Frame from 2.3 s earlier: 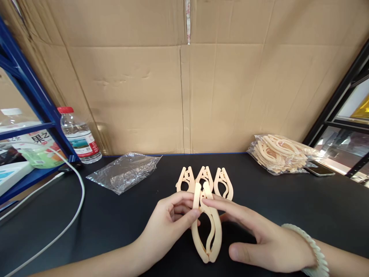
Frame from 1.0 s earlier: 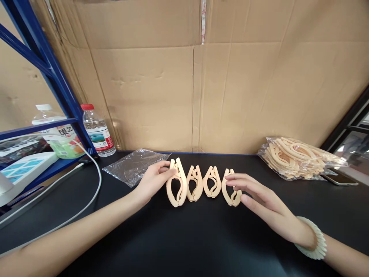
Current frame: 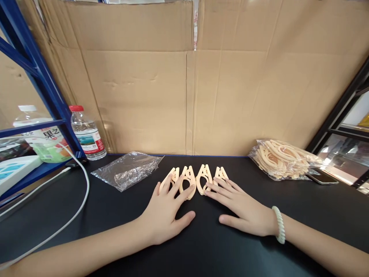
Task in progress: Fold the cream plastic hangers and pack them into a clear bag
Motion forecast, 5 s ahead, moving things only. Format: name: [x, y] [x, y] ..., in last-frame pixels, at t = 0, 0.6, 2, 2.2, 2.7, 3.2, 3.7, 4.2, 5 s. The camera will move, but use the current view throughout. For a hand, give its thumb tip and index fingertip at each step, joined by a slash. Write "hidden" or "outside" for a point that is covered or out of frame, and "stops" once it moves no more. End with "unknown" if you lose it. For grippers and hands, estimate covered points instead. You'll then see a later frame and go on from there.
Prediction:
cream folding hanger: [172, 182] [179, 162] [179, 167] stops
cream folding hanger: [187, 182] [193, 164] stops
cream folding hanger: [204, 179] [207, 163] stops
cream folding hanger: [221, 181] [223, 164] stops
clear plastic bag: [128, 170] [128, 170] [170, 173] [191, 195] [201, 209] [204, 210] [205, 216] [206, 210] [212, 221]
left hand: [192, 214]/[195, 187] [199, 183]/[199, 166] [172, 180]/[175, 183] [189, 211]/[192, 207] outside/[209, 232] [192, 210]/[196, 217] [183, 271]/[196, 265] [190, 218]/[184, 216] [181, 236]/[186, 238]
right hand: [220, 225]/[205, 195] [217, 189]/[208, 169] [227, 181]/[221, 178] [231, 175]/[224, 171] [218, 211]/[205, 184] [219, 218]/[206, 189] [221, 217]/[208, 188] [221, 218]/[209, 184] [235, 172]/[223, 159]

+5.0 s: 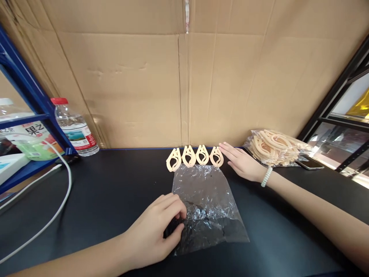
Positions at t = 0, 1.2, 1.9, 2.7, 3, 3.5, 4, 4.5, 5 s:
cream folding hanger: [216, 157] [218, 163] [222, 169] [260, 198] [275, 212] [298, 255] [277, 254] outside [219, 243]
clear plastic bag: [206, 208] [214, 221] [214, 220] [211, 216] [210, 210] [211, 210] [209, 210] stops
left hand: [178, 223]/[183, 225] [176, 225]/[193, 232] [176, 226]/[194, 234] [180, 225]/[194, 231] [182, 225]/[196, 225] [181, 225]/[190, 236] [181, 229]/[200, 228] [182, 231]/[203, 218] [182, 231]/[203, 216]
right hand: [229, 162]/[217, 150] [227, 161]/[216, 160] [234, 168]/[227, 165] [292, 232]/[270, 204] outside/[291, 225] outside outside outside outside/[217, 251]

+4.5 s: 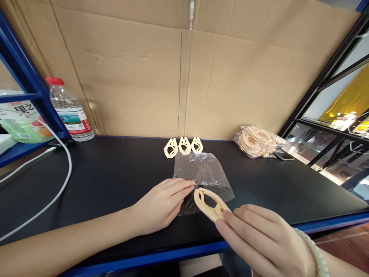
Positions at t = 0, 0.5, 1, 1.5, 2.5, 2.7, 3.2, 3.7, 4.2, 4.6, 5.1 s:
cream folding hanger: [213, 206] [213, 191] [208, 174] [205, 171] [204, 169] [205, 169] [211, 176] [209, 177] [206, 172] [208, 172] [202, 173]
clear plastic bag: [202, 182] [202, 182] [197, 180] [195, 179] [194, 175] [197, 174] [201, 186] [200, 189] [200, 190] [200, 187] [200, 186]
left hand: [181, 199]/[197, 189] [180, 199]/[198, 187] [181, 200]/[198, 188] [181, 200]/[197, 189] [186, 200]/[202, 191] [193, 169]/[204, 165] [205, 192]/[204, 163] [206, 190]/[196, 162] [207, 190]/[197, 161] [207, 191]/[197, 163] [207, 190]/[197, 166]
right hand: [245, 243]/[220, 228] [226, 225]/[209, 207] [212, 191]/[204, 187] [211, 185]/[212, 192] [217, 198]/[215, 194] [225, 195]/[212, 189] [226, 194]/[216, 191] [216, 197]/[213, 192] [212, 187]/[220, 192] [214, 196]/[217, 186] [211, 143]/[201, 140]

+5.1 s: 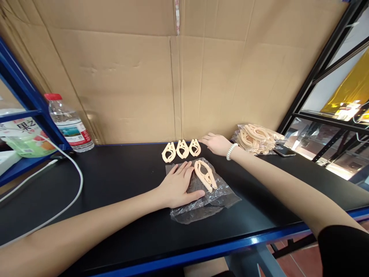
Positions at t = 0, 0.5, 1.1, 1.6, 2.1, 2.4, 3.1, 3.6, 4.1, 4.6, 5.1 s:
cream folding hanger: [195, 148] [202, 151] [219, 157] [218, 158] [219, 185] [210, 207] [197, 209] [188, 210] [176, 192] [173, 188] [174, 188]
clear plastic bag: [199, 191] [199, 191] [196, 194] [196, 197] [195, 197] [192, 198] [192, 198] [191, 198] stops
left hand: [205, 193]/[195, 169] [200, 191]/[191, 166] [191, 218]/[194, 199] [181, 221]/[193, 210] [172, 226]/[187, 227] [176, 233]/[189, 217] [170, 231]/[183, 204] [170, 231]/[180, 198] [176, 230]/[181, 199] stops
right hand: [208, 145]/[199, 143] [205, 152]/[202, 148] [232, 157]/[225, 158] [227, 154]/[224, 151] [234, 187]/[228, 181] [231, 214]/[221, 210] unknown

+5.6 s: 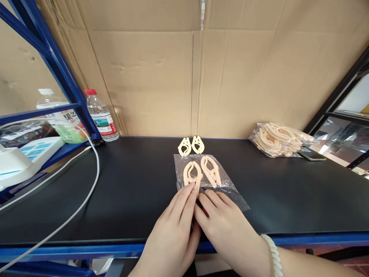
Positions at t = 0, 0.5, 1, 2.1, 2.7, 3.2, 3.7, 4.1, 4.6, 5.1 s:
cream folding hanger: [198, 145] [198, 145] [198, 145] [198, 145] [198, 145] [201, 147] [233, 150] [242, 208] [242, 204] [228, 191]
left hand: [192, 219]/[201, 188] [190, 218]/[201, 188] [191, 218]/[200, 188] [194, 216]/[200, 189] [196, 217]/[201, 192] [193, 217]/[199, 193] [195, 217]/[200, 193] [198, 216]/[204, 190] stops
right hand: [198, 212]/[192, 202] [201, 213]/[193, 199] [200, 211]/[191, 196] [205, 204]/[195, 185] [211, 141]/[198, 141] [206, 149]/[203, 144] [248, 148]/[239, 148] [279, 213]/[256, 207] [279, 212]/[255, 196] [251, 221]/[231, 204]

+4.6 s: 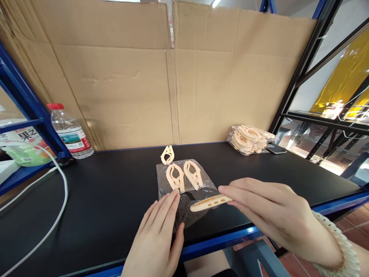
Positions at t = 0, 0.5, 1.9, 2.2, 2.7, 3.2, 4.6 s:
cream folding hanger: [168, 155] [168, 155] [168, 155] [168, 155] [166, 152] [187, 156] [169, 180]
cream folding hanger: [212, 202] [204, 193] [192, 171] stops
left hand: [180, 223]/[183, 195] [181, 222]/[182, 192] [175, 225]/[184, 195] [175, 226]/[184, 199] [175, 227]/[183, 200] [176, 227]/[183, 200] [155, 224]/[166, 214]
right hand: [240, 203]/[221, 193] [220, 216]/[206, 204] [192, 192]/[202, 195] [180, 151]/[173, 149] [172, 154]/[170, 151] [200, 151]/[195, 147] [227, 195]/[211, 197]

